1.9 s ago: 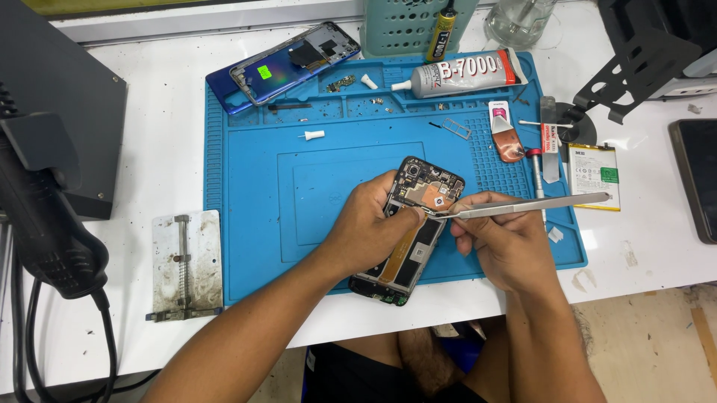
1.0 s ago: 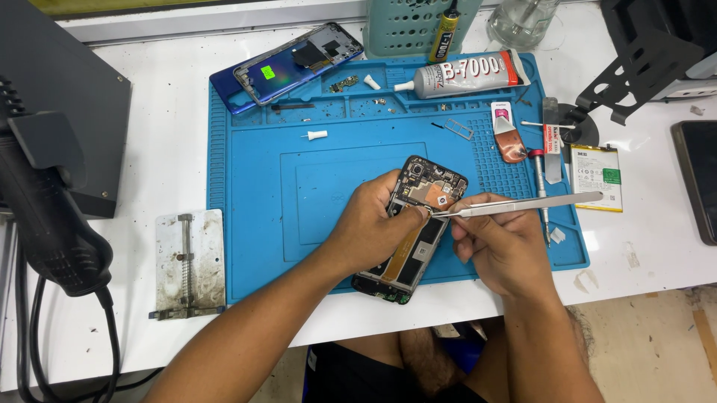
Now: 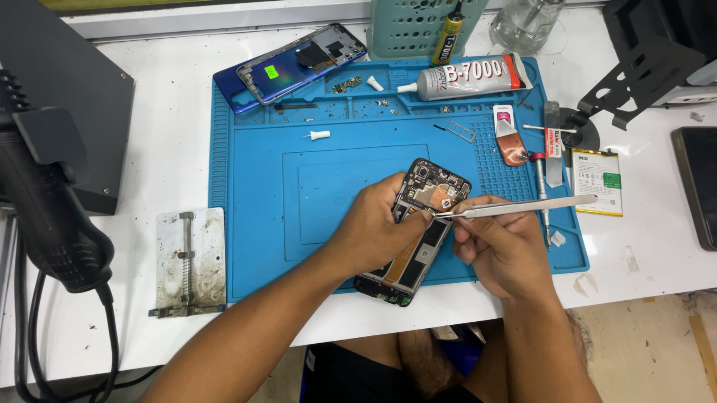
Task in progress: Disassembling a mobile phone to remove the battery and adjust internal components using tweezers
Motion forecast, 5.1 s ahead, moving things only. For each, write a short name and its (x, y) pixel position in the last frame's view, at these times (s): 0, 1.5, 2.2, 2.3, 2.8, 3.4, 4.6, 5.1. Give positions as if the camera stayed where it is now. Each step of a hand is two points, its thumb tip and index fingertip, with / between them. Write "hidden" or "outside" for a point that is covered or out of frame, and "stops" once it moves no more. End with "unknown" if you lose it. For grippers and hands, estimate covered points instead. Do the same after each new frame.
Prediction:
long metal tweezers: (515, 207) (586, 272) (626, 274) (633, 268) (653, 250) (629, 221) (521, 237) (516, 244)
right hand: (463, 211)/(456, 211) (560, 331)/(537, 350) (601, 344)/(563, 352) (611, 334)/(577, 353) (641, 307)/(603, 328) (575, 263)/(566, 237) (461, 222)/(468, 216) (457, 228)/(462, 218)

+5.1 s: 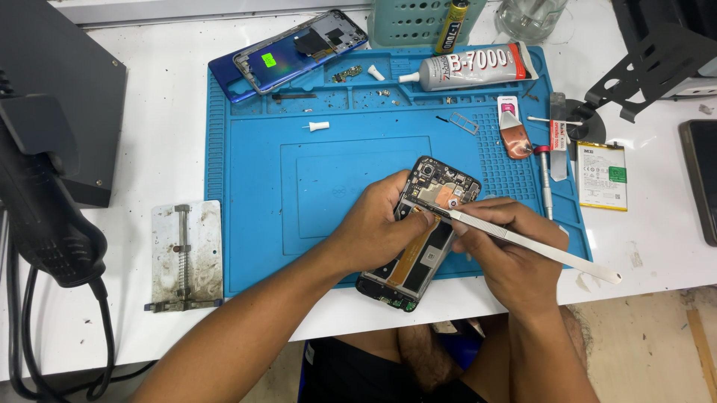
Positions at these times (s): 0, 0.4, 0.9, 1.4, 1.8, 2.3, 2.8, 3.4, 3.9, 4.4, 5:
long metal tweezers: (520, 241) (514, 247) (508, 256) (513, 254) (516, 259) (514, 257) (504, 255) (501, 261) (510, 256) (504, 261) (501, 259)
right hand: (459, 224)/(464, 213) (452, 229)/(463, 216) (449, 221)/(459, 223) (448, 223)/(465, 224) (446, 220)/(463, 219) (447, 219)/(461, 214) (449, 220)/(456, 222) (444, 226)/(461, 226) (444, 223)/(463, 226) (445, 223)/(462, 229) (440, 219)/(456, 224)

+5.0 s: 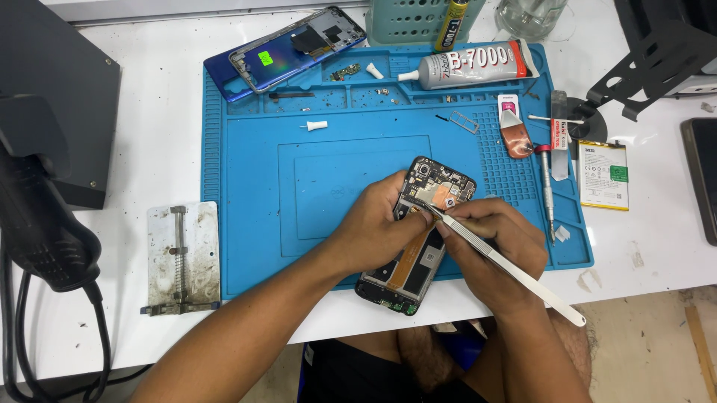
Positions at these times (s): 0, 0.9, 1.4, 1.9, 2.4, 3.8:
long metal tweezers: (501, 262) (508, 254) (516, 260) (516, 268) stops
right hand: (438, 221)/(455, 226) (442, 228)/(458, 226) (446, 228)/(465, 226) (448, 228)/(468, 233) stops

